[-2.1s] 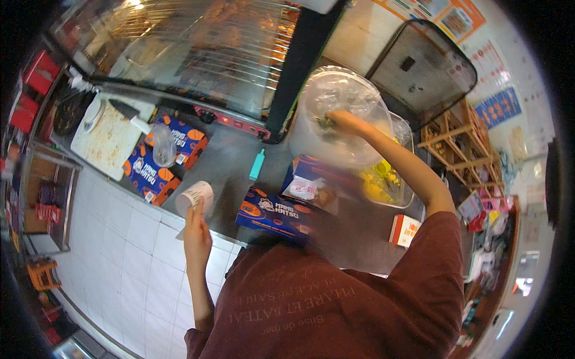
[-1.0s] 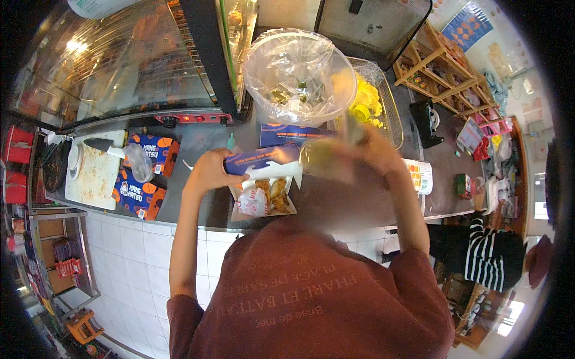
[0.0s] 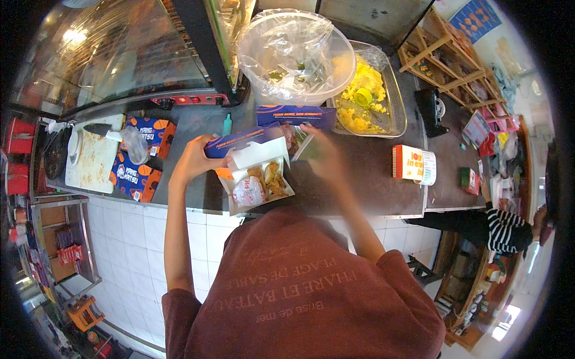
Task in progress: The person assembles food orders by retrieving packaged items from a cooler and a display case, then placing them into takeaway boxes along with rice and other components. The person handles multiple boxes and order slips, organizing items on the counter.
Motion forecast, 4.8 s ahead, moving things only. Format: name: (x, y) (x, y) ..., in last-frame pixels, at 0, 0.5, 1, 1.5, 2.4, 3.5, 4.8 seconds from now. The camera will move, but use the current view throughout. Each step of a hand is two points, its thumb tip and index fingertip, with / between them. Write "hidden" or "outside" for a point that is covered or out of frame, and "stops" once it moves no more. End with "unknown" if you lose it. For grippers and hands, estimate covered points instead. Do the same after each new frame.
white paper order slip: (198, 143) (209, 141) (330, 204) (348, 165) (267, 154) (351, 172) (357, 175)
blue and orange takeaway box: (253, 171) (251, 175) (253, 185) stops
lime green scoop: (363, 98) (363, 98) (374, 112) (352, 122) (327, 134) (348, 94) (357, 99)
clear packet of green sauce: (301, 144) (306, 155) stops
left hand: (227, 161)/(217, 146) (227, 172)/(214, 140) (348, 174)/(337, 150) (351, 147)/(340, 139) (270, 119)/(296, 119) (354, 145)/(339, 130) (359, 151)/(338, 132)
right hand: (306, 157)/(307, 138) (342, 141)/(344, 143) (374, 117)/(375, 117) (353, 135)/(354, 135) (339, 146)/(333, 149) (352, 103)/(353, 107) (373, 102)/(373, 109)

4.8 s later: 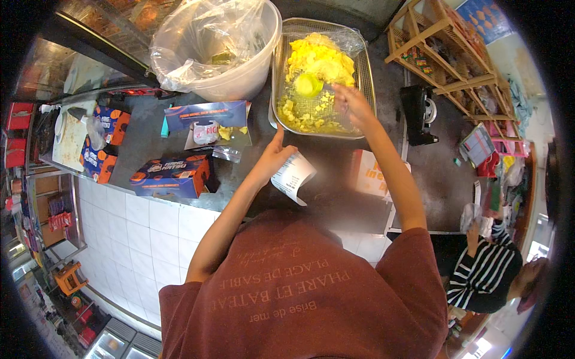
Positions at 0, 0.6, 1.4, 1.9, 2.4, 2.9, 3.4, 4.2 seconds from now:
white paper order slip: (293, 177) (295, 172) (154, 230) (147, 194) (139, 200) (207, 226) (399, 153) (370, 143)
blue and orange takeaway box: (172, 175) (172, 175) (170, 168) (177, 155) (175, 160) (170, 174) stops
lime green scoop: (308, 86) (290, 113) (287, 148) (204, 148) (193, 173) (324, 86) stops
left hand: (297, 149)/(280, 124) (299, 144)/(279, 116) (155, 205)/(151, 168) (147, 170)/(153, 136) (139, 182)/(151, 164) (196, 217)/(191, 166) (382, 163)/(388, 119) (358, 155)/(355, 124)
right hand: (331, 92)/(331, 100) (297, 129)/(300, 128) (315, 146)/(323, 155) (214, 187)/(202, 174) (201, 205)/(201, 197) (357, 132)/(344, 133) (463, 131)/(458, 126) (476, 85)/(480, 86)

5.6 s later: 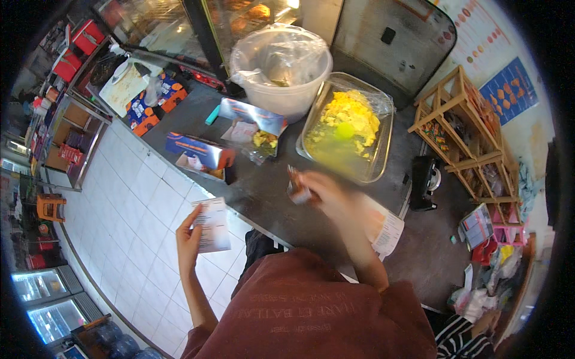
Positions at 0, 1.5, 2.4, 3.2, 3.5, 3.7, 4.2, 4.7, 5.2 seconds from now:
white paper order slip: (211, 224) (294, 201) (287, 201) stops
blue and orange takeaway box: (199, 157) (199, 157) (205, 162) (207, 157) (209, 157) (223, 162) (211, 154) (241, 167) (292, 174)
small orange and white carton with slip: (380, 226) (380, 226) (380, 226) (380, 226) (380, 226) (380, 226) (424, 252) (441, 259) (441, 259)
left hand: (199, 229)/(200, 206) (289, 217)/(292, 178) (176, 164)/(177, 148) (169, 162)/(179, 148) (191, 151)/(196, 149) (199, 154)/(206, 153) (230, 156)/(233, 150) (214, 181)/(222, 171) (278, 187)/(271, 176)
right hand: (304, 174)/(298, 179) (299, 189)/(305, 192) (234, 196)/(230, 176) (224, 190)/(212, 174) (222, 187)/(224, 178) (329, 206)/(352, 198) (399, 245)/(424, 247) (430, 187)/(420, 198) (414, 228)/(410, 240)

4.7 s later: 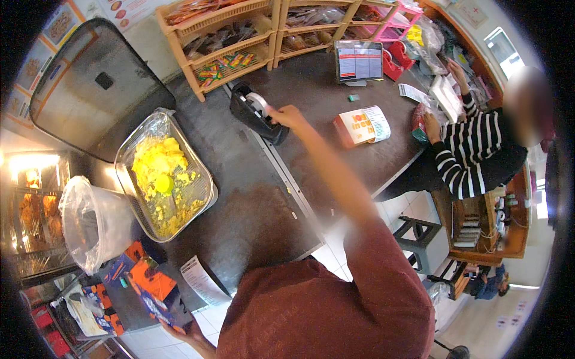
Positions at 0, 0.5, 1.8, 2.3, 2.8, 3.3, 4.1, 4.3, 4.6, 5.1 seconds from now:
white paper order slip: (204, 281) (204, 281) (204, 281) (204, 281) (204, 281) (244, 341) (109, 317) (117, 294) (123, 290) (123, 290)
blue and orange takeaway box: (159, 294) (174, 266) (247, 205) stops
blue and orange takeaway box: (124, 262) (124, 262) (124, 262) (124, 262) (124, 262) (124, 262) (124, 262) (124, 262) (152, 280) (158, 285)
left hand: (160, 323)/(158, 308) (176, 290)/(171, 280) (234, 238)/(212, 233) (295, 317)/(287, 320) (295, 325)/(300, 337) (283, 328)/(285, 337) (115, 312)/(106, 312) (134, 286)/(118, 282) (142, 277)/(114, 269) (151, 293)/(143, 278)
right hand: (265, 108)/(275, 123) (307, 141)/(319, 150) (302, 197)/(308, 208) (264, 302)/(269, 301) (211, 294)/(208, 293) (260, 315)/(256, 316) (158, 260)/(159, 253) (160, 258)/(156, 249) (185, 268)/(176, 254) (198, 270)/(174, 269)

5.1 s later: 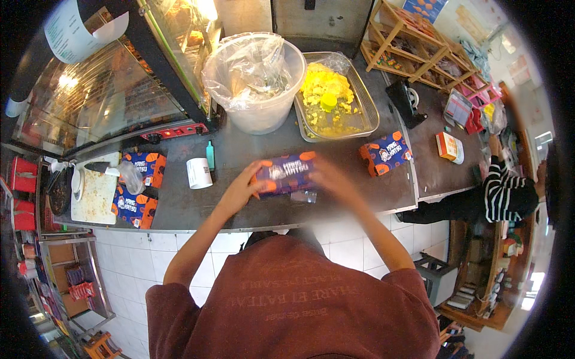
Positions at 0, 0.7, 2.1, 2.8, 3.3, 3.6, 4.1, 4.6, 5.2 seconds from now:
white paper order slip: (199, 173) (199, 173) (199, 173) (199, 173) (199, 173) (199, 173) (184, 180) (113, 212) (178, 189)
blue and orange takeaway box: (286, 174) (276, 182) (389, 138) (397, 152) stops
blue and orange takeaway box: (145, 169) (145, 169) (145, 169) (145, 169) (145, 169) (141, 168) (139, 175) (159, 180) (251, 184)
left hand: (257, 184)/(261, 163) (261, 191)/(257, 186) (371, 146)/(377, 151) (316, 153)/(295, 158) (192, 189)/(187, 191) (160, 205)/(152, 207) (186, 184)/(181, 186) (117, 229)/(109, 217) (182, 209)/(175, 195)
right hand: (325, 182)/(312, 167) (390, 138)/(384, 141) (392, 164)/(400, 168) (439, 149)/(434, 161) (233, 156)/(237, 153) (153, 177)/(146, 157) (130, 186)/(125, 162) (181, 204)/(160, 181) (278, 198)/(262, 180)

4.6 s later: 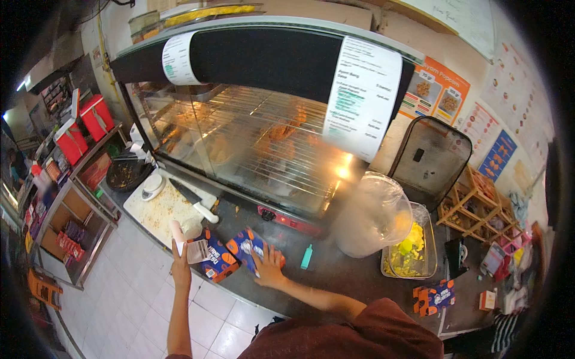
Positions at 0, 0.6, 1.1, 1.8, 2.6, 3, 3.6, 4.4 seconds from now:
white paper order slip: (189, 245) (266, 267) (190, 291) (279, 249) (276, 246) (283, 258) (326, 265) (334, 262)
blue and orange takeaway box: (255, 251) (343, 293) (360, 291) (360, 291) (361, 281) (359, 285) (370, 290) (370, 290)
blue and orange takeaway box: (217, 257) (217, 257) (263, 257) (309, 286) (301, 273) (313, 288) stops
left hand: (182, 260)/(180, 246) (259, 284)/(262, 270) (186, 298)/(173, 289) (297, 283)/(290, 253) (286, 261)/(279, 238) (272, 265)/(260, 238) (325, 283)/(293, 262) (329, 276)/(328, 243)
right hand: (255, 278)/(251, 251) (344, 309)/(341, 291) (273, 282)/(270, 260) (338, 283)/(332, 273) (378, 268)/(380, 268) (377, 276)/(377, 269) (346, 274)/(341, 262) (381, 219)/(378, 217)

